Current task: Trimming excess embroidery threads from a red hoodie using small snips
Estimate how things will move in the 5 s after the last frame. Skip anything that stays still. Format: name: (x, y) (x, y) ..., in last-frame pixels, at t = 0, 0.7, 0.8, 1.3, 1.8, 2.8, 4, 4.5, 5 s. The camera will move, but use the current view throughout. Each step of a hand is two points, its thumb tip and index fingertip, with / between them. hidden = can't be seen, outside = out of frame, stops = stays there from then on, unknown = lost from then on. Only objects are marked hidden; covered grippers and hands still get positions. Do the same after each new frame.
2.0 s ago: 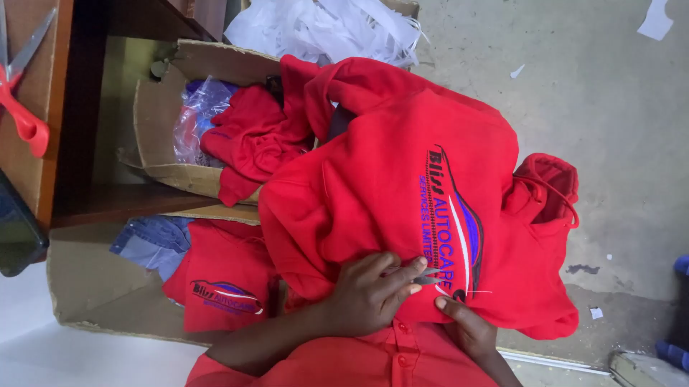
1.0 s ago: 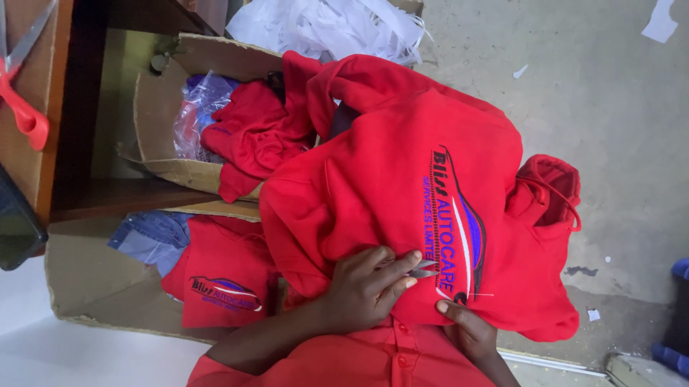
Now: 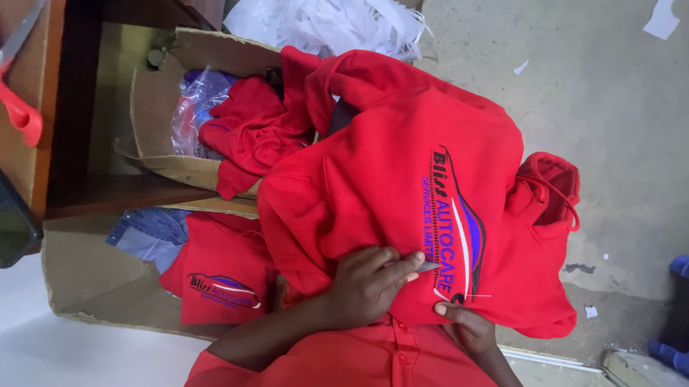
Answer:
small metal thread snips: (421, 268) (413, 271) (412, 266) (391, 298) (419, 279) (434, 295) (439, 291) (435, 288) (431, 291)
left hand: (412, 270)/(420, 255) (411, 280)/(417, 254) (409, 275)/(417, 251) (417, 330)/(438, 273) (424, 280)/(449, 254) (431, 307)/(445, 278) (438, 298)/(446, 281) (434, 297)/(441, 279) (430, 302)/(438, 276)
right hand: (434, 304)/(431, 264) (477, 213)/(467, 224) (452, 213)/(459, 225) (483, 262)/(447, 242) (463, 275)/(451, 251) (475, 269)/(481, 258) (473, 268)/(473, 250) (471, 268)/(475, 263) (470, 267)/(474, 258)

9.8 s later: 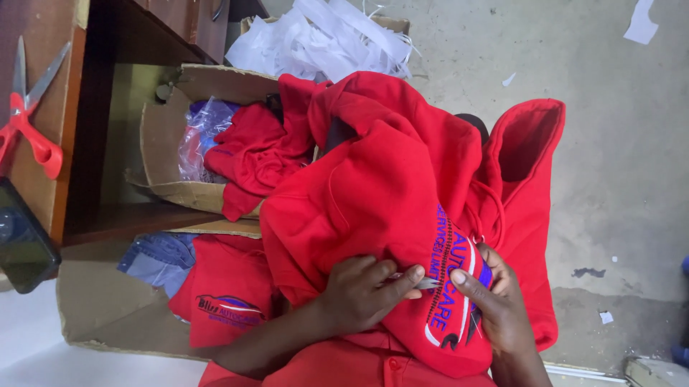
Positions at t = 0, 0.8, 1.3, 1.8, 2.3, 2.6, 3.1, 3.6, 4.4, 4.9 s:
left hand: (420, 291)/(419, 271) (417, 301)/(421, 275) (423, 296)/(424, 277) (421, 295)/(421, 276) (418, 305)/(422, 279) (421, 307)/(423, 280) (421, 301)/(424, 278) (418, 300)/(420, 271) stops
right hand: (455, 272)/(459, 262) (457, 270)/(462, 263) (454, 273)/(461, 265) (453, 273)/(466, 271) (456, 276)/(476, 277) (455, 276)/(479, 276) (455, 276)/(477, 277) (463, 273)/(459, 267) (468, 267)/(460, 252) (467, 266)/(459, 251)

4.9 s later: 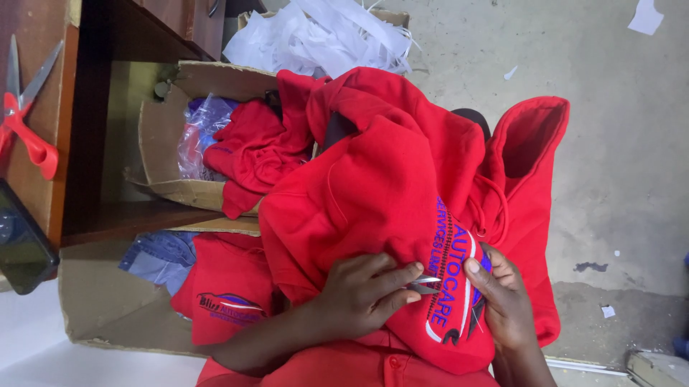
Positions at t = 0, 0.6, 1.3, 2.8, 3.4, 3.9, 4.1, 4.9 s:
right hand: (468, 263)/(459, 248) (467, 262)/(459, 246) (465, 264)/(456, 250) (465, 266)/(458, 250) (459, 274)/(481, 296) (458, 273)/(487, 296) (460, 273)/(484, 296) (457, 271)/(470, 289)

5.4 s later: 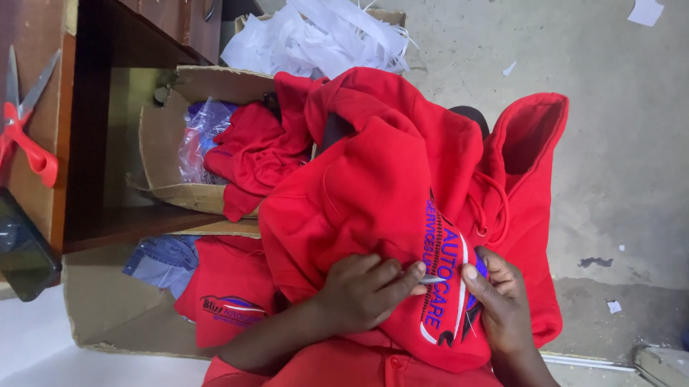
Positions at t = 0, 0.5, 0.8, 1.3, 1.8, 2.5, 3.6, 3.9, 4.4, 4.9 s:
small metal thread snips: (423, 279) (429, 293) (425, 276) (431, 276) (433, 272) (423, 314) (418, 276) (419, 274) (418, 277) (421, 288)
left hand: (426, 289)/(422, 267) (429, 302)/(436, 273) (426, 290)/(427, 262) (430, 289)/(434, 263) (437, 280)/(436, 261) (418, 325)/(432, 299) (422, 288)/(421, 260) (423, 284)/(422, 262) (421, 290)/(421, 263) (426, 302)/(426, 273)
right hand: (464, 268)/(466, 283) (458, 254)/(444, 239) (458, 255)/(448, 240) (457, 256)/(446, 248) (458, 257)/(446, 247) (436, 266)/(438, 244) (444, 256)/(448, 248) (444, 257)/(448, 250) (447, 257)/(446, 242) (446, 257)/(445, 243)

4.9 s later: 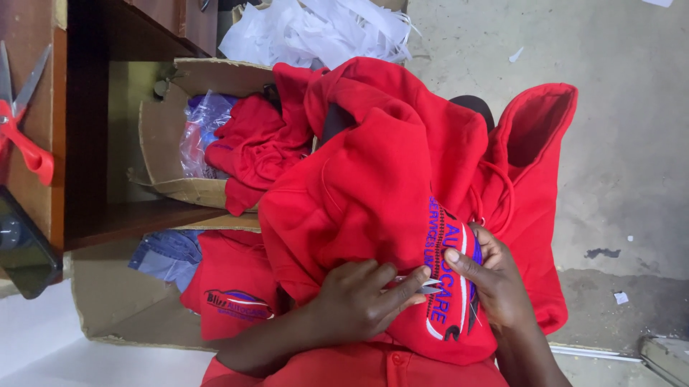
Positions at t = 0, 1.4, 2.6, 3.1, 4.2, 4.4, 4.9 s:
left hand: (427, 299)/(427, 270) (420, 292)/(418, 262) (428, 286)/(423, 265) (426, 283)/(421, 264) (419, 286)/(418, 259) stops
right hand: (448, 253)/(447, 238) (449, 253)/(449, 237) (450, 255)/(449, 240) (450, 255)/(448, 240) (450, 265)/(477, 272) stops

